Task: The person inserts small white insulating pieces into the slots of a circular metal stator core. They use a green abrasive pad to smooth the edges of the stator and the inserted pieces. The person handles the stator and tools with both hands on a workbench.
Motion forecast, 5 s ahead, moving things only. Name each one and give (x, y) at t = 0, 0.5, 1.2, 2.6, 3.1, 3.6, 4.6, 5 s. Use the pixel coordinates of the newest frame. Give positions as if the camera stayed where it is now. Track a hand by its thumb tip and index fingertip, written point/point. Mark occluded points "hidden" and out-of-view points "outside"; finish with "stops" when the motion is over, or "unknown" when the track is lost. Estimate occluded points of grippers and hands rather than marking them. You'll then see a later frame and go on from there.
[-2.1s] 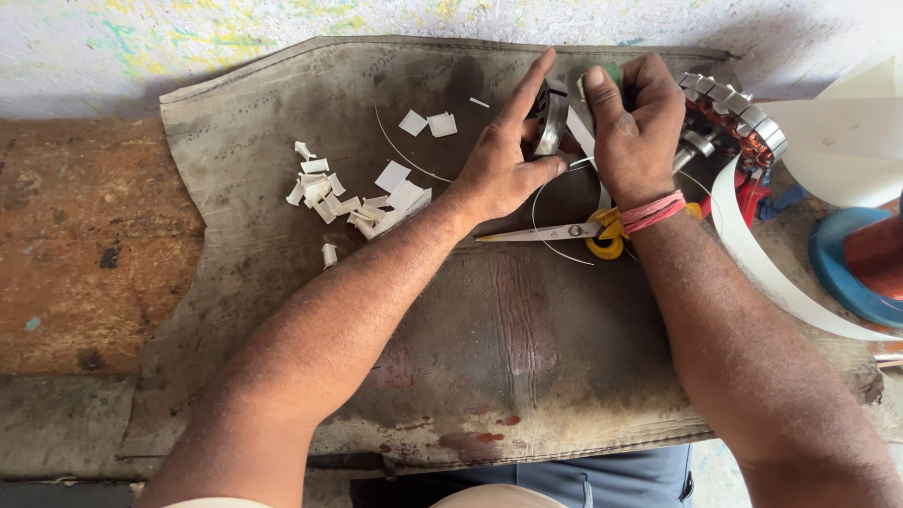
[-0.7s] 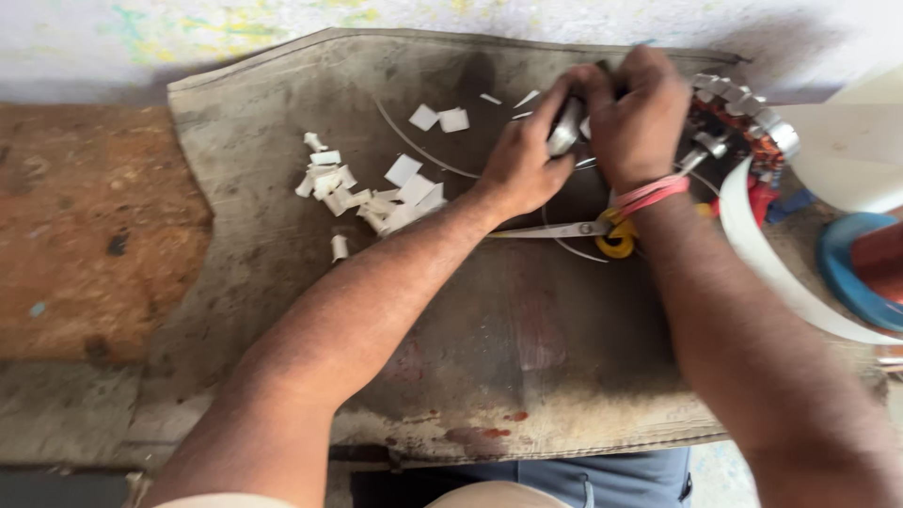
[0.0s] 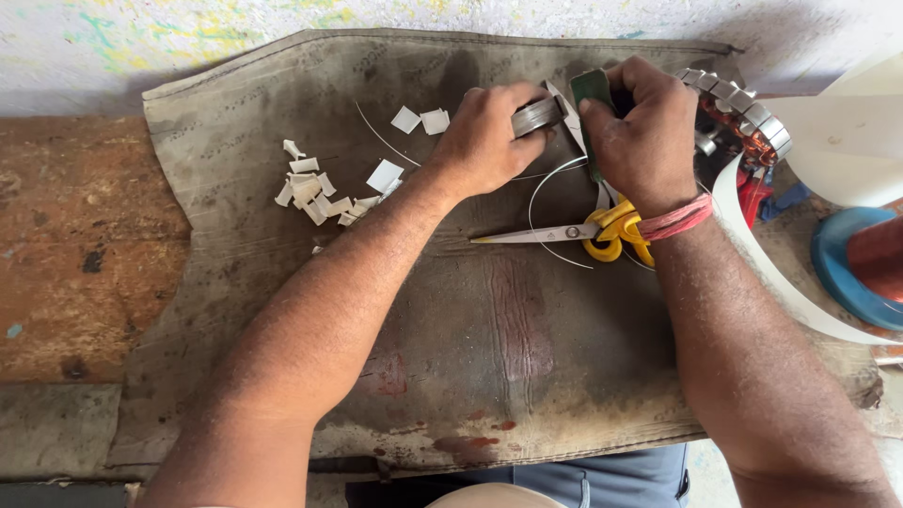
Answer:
circular slotted metal stator core: (535, 114) (544, 118) (546, 117) (539, 108) (536, 117) (544, 119) (515, 135) (545, 120)
green abrasive pad: (591, 102) (575, 117) (567, 103) (575, 137) (570, 124) (576, 123) (597, 117) (608, 85)
left hand: (552, 137)/(550, 103) (551, 142)/(552, 109) (555, 132)/(555, 116) (550, 124)/(547, 110) (552, 130)/(547, 121) (554, 134)/(551, 111) (515, 162)/(507, 153) (578, 151)/(557, 133)
right hand: (590, 102)/(604, 94) (577, 118)/(585, 107) (584, 99)/(589, 101) (575, 108)/(584, 99) (583, 102)/(591, 99) (585, 101)/(593, 91) (599, 101)/(606, 93) (595, 90)/(606, 97)

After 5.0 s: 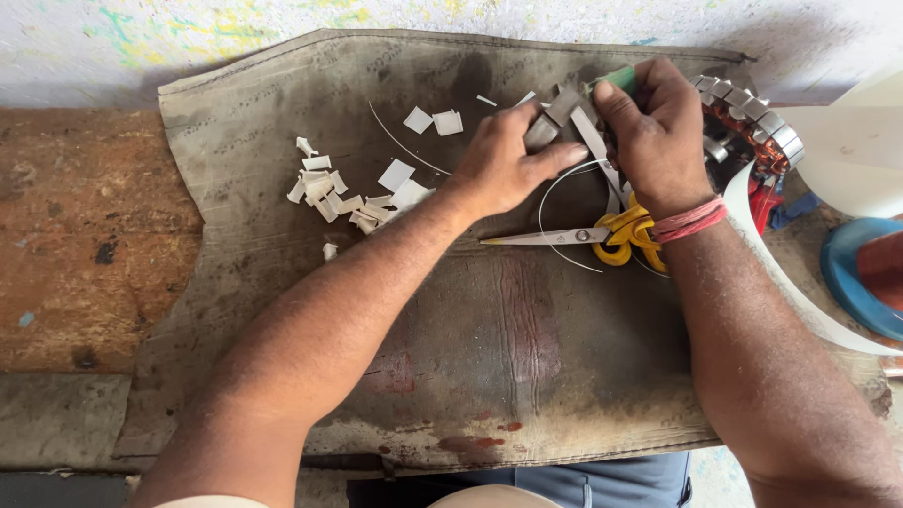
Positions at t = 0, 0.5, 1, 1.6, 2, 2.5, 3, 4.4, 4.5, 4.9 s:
green abrasive pad: (617, 85) (594, 97) (571, 110) (590, 94) (585, 89) (579, 82) (580, 111) (605, 88) (576, 113) (577, 123)
left hand: (585, 151)/(564, 132) (566, 159)/(558, 129) (570, 157)/(561, 144) (561, 162)/(558, 130) (559, 154)/(553, 136) (559, 143)/(551, 126) (571, 144)/(554, 124) (565, 170)/(562, 134) (562, 158)/(560, 118) (560, 155)/(561, 122)
right hand: (604, 89)/(614, 96) (570, 105)/(607, 124) (557, 109)/(605, 126) (561, 93)/(612, 114) (537, 101)/(588, 118) (556, 71)/(563, 100) (560, 97)/(594, 85) (583, 78)/(574, 95) (562, 103)/(578, 86) (565, 108)/(578, 89)

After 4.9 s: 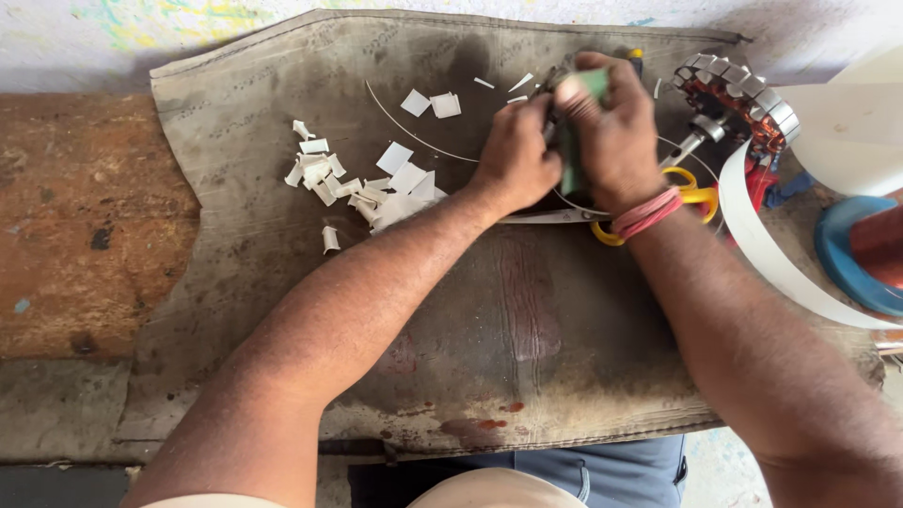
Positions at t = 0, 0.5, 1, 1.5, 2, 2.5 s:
green abrasive pad: (581, 107) (599, 109) (583, 148) (585, 133) (571, 123) (586, 115)
left hand: (563, 141)/(564, 108) (590, 158)/(570, 132) (574, 104)/(584, 105) (572, 145)/(559, 100) (564, 137)/(559, 95) (564, 147)/(569, 94)
right hand: (571, 91)/(582, 72) (599, 70)/(591, 64) (588, 99)/(595, 76) (572, 96)/(595, 81) (556, 87)/(583, 57) (586, 47)/(595, 56)

